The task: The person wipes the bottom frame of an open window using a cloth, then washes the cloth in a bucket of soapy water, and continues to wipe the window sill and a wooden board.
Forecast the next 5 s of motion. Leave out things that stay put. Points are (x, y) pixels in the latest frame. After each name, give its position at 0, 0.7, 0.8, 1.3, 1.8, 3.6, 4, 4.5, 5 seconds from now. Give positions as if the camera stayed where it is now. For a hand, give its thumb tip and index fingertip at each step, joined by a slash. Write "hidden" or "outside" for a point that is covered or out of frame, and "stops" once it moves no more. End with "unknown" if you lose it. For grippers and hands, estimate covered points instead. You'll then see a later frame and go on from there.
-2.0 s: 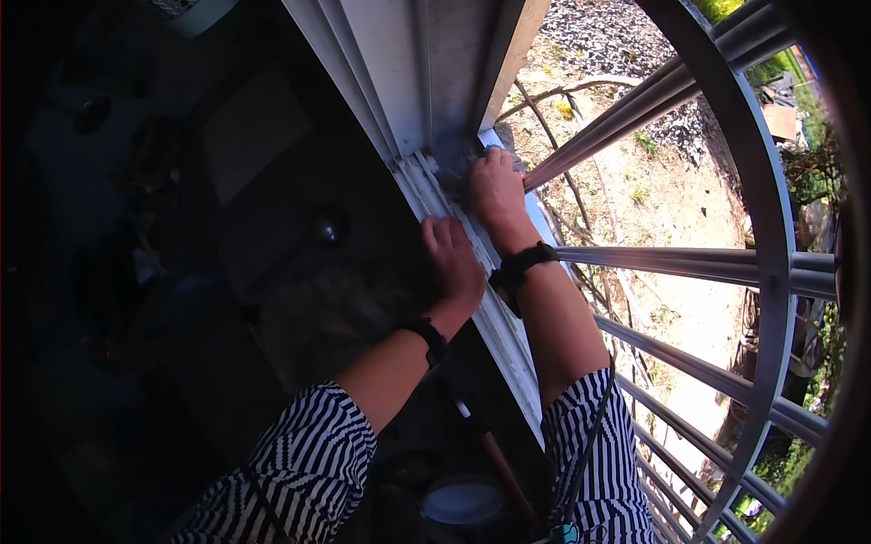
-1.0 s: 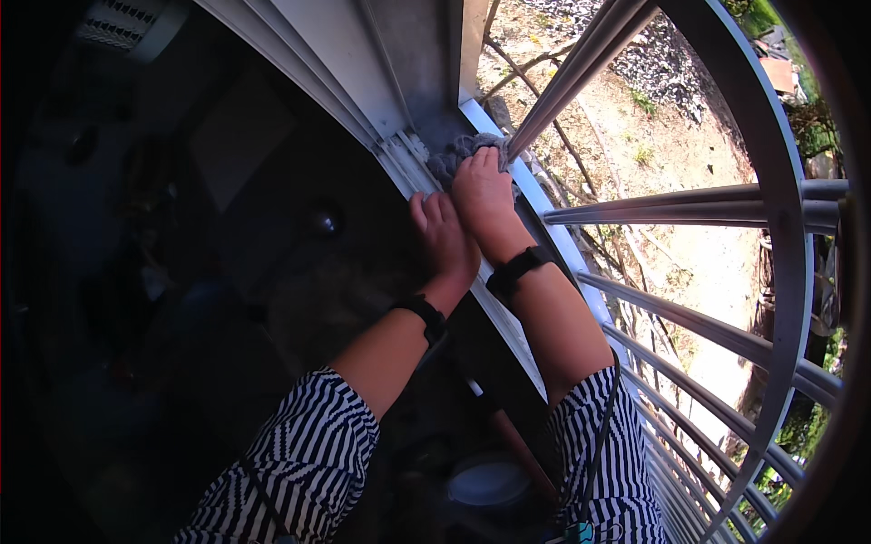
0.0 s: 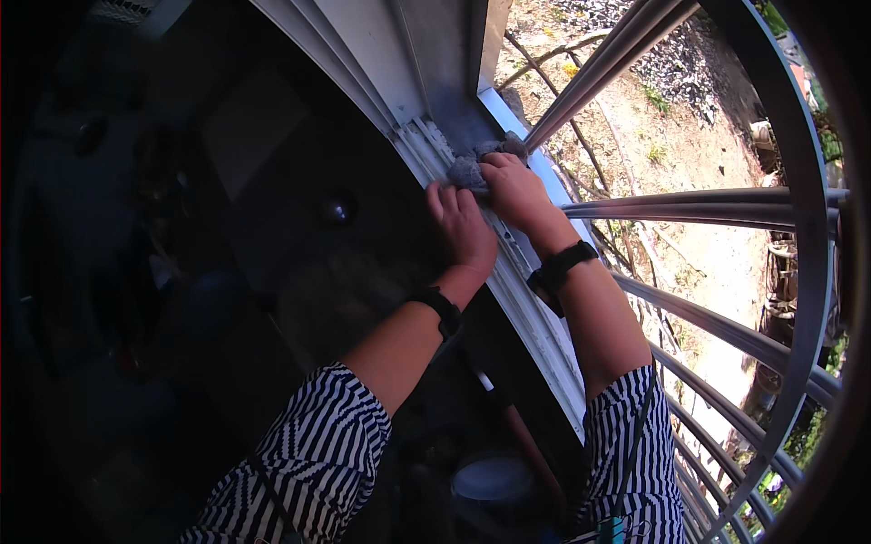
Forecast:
gray cloth: (485, 162) (570, 316) (573, 332) (571, 324) (596, 357) (622, 376) (611, 402) (620, 407) (622, 414)
left hand: (482, 207)/(473, 190) (473, 199)/(471, 185) (473, 200)/(472, 187) (458, 195)/(462, 181) (450, 188)/(454, 171) (441, 173)/(441, 154) (437, 178)/(437, 160) (438, 173)/(437, 155) (444, 173)/(443, 155)
right hand: (492, 185)/(485, 168) (573, 330)/(568, 318) (580, 348)/(576, 333) (568, 344)/(565, 323) (590, 375)/(594, 355) (617, 378)/(633, 371) (611, 416)/(621, 411) (610, 412)/(631, 404) (618, 417)/(634, 408)

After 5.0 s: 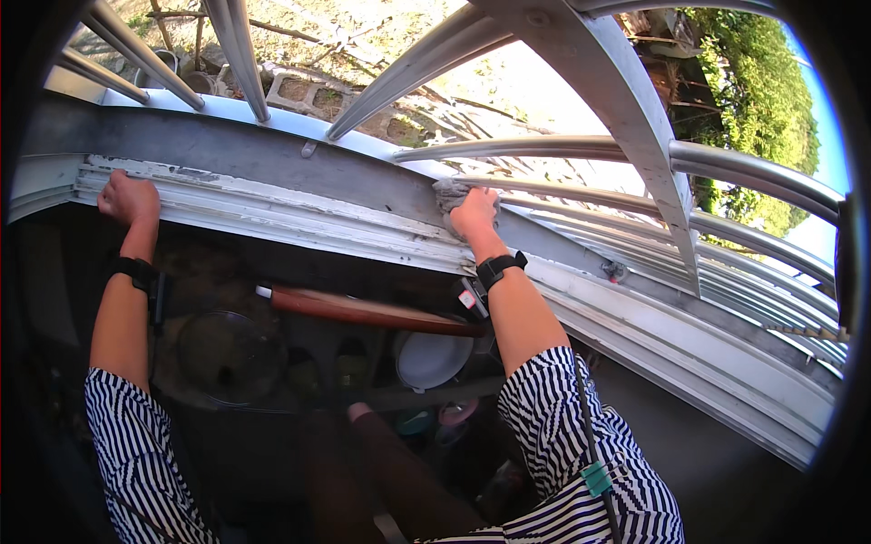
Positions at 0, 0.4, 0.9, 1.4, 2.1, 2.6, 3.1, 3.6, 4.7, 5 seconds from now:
gray cloth: (463, 204) (487, 209) (468, 208) (456, 206) (438, 222) (380, 199) (435, 204) (359, 187) (325, 175) (396, 263)
right hand: (460, 209)/(471, 190) (490, 215)/(501, 199) (462, 225)/(480, 210) (468, 212)/(468, 201) (442, 225)/(439, 214) (374, 199)/(373, 185) (417, 201)/(441, 191) (339, 188)/(366, 160) (320, 171)/(324, 140) (412, 265)/(407, 217)

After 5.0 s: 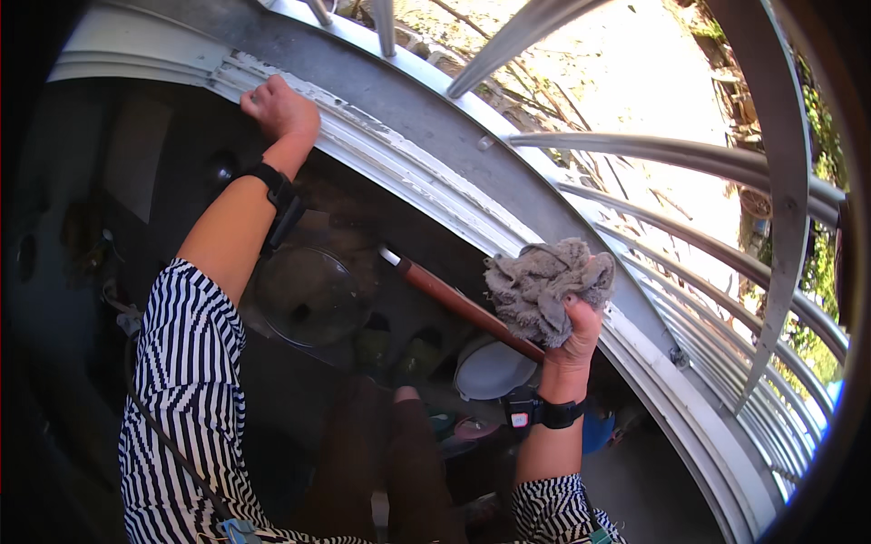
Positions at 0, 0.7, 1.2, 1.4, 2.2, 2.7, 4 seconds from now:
gray cloth: (547, 287) (481, 437) (487, 453) (491, 474) (529, 482) (554, 499) (552, 518)
left hand: (290, 99)/(280, 86) (262, 187)/(263, 176) (340, 408)/(337, 401) (350, 430)/(353, 416) (341, 468)/(333, 460) (301, 463)/(299, 453) (313, 472)/(312, 456)
right hand: (565, 296)/(569, 249) (481, 439)/(488, 412) (483, 456)/(489, 430) (488, 474)/(493, 450) (523, 483)/(533, 462) (550, 501)/(561, 481) (553, 519)/(565, 504)

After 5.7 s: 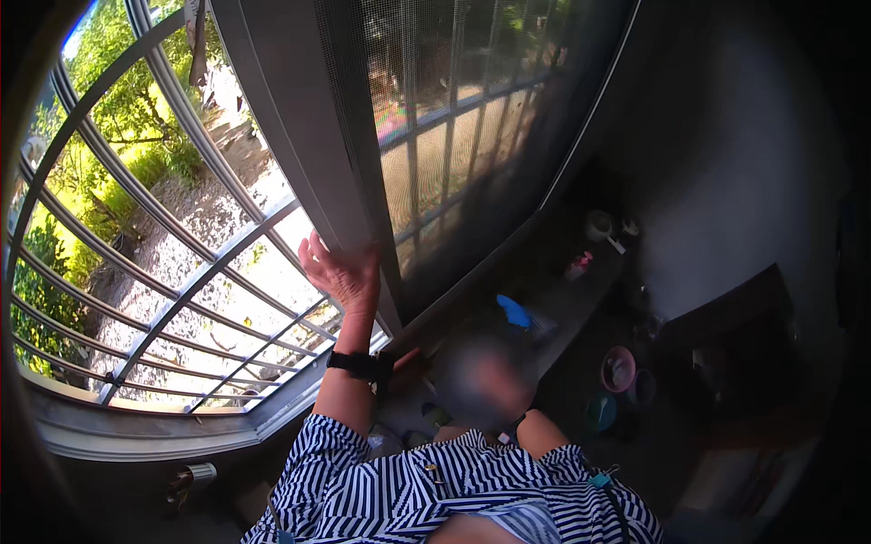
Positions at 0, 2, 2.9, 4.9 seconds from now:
gray cloth: hidden (479, 363) (504, 368) (480, 364)
sliding mesh window screen: (470, 122) (167, 295) outside outside
sliding glass window panel: hidden hidden (446, 103) (275, 127)
left hand: (370, 246)/(314, 232) (209, 388)/(188, 386) (282, 270)/(304, 257) (210, 381)/(160, 379)
right hand: (469, 370)/(475, 357) (470, 361)/(472, 348) (492, 365)/(498, 353) (470, 366)/(473, 352)

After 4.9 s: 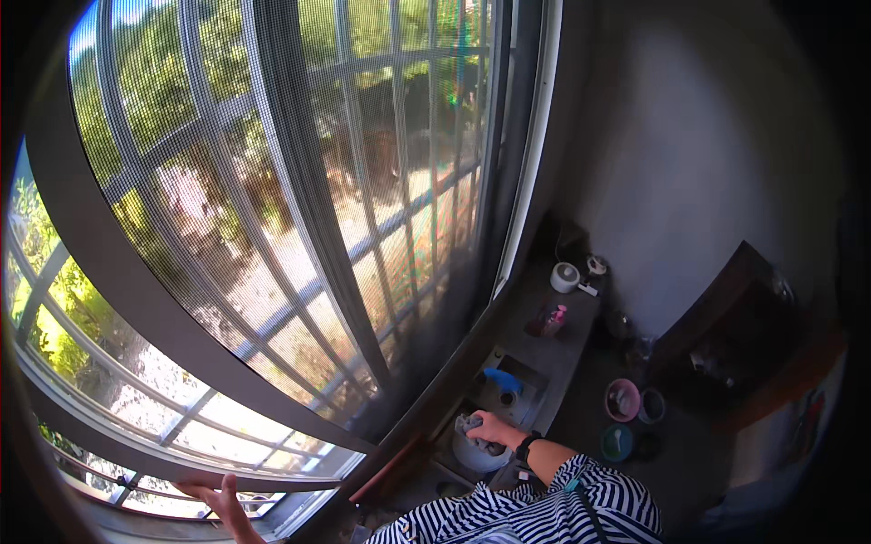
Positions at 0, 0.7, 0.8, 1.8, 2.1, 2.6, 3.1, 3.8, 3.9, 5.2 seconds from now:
sliding glass window panel: (259, 252) (259, 151) (260, 155) (301, 136) (277, 133) (254, 115) (171, 163) (48, 280) (45, 279) (157, 413)
left hand: (227, 475)/(176, 475) (252, 420)/(203, 442) (254, 418)/(205, 438) (263, 412)/(230, 406) (253, 422)/(220, 415) (242, 434)/(206, 430) (199, 469)/(168, 466) (151, 517)/(135, 526) (149, 520)/(140, 529) (138, 522)/(134, 525)
right hand: (467, 435)/(468, 422) (469, 433)/(470, 425) (471, 432)/(472, 429) (475, 433)/(475, 424) (473, 432)/(472, 423) (468, 428)/(465, 419) (455, 422)/(451, 414) (410, 424)/(404, 418) (407, 425)/(402, 420) (471, 423)/(470, 408)

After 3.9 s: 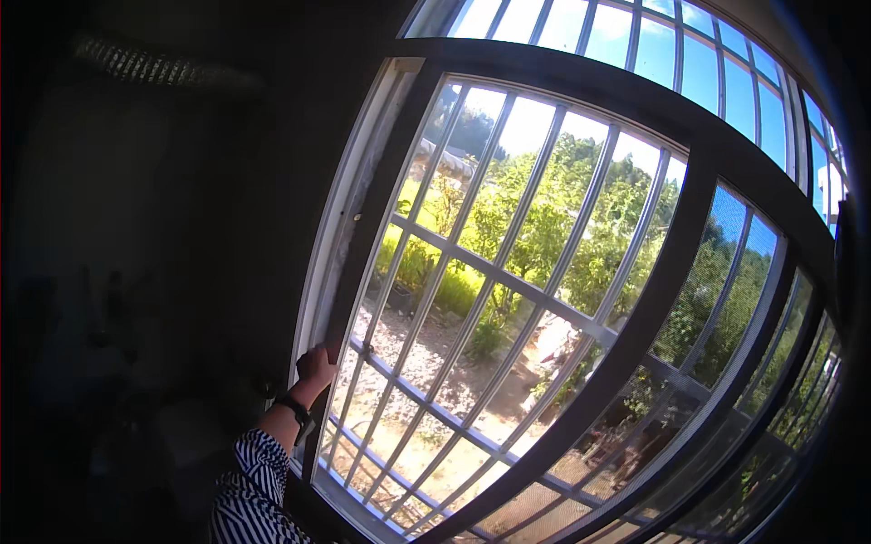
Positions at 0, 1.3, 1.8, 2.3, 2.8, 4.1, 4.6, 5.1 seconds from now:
sliding mesh window screen: (749, 374) (749, 374) (651, 477) (598, 504) (568, 497) (544, 414) (543, 374) (543, 372)
sliding glass window panel: (531, 292) (470, 411) stops
left hand: (334, 367)/(322, 351) (318, 344)/(313, 338) (492, 516)/(477, 519) outside (436, 525)/(446, 521) (302, 403)/(311, 392) (294, 377)/(302, 369) (286, 373)/(291, 365)

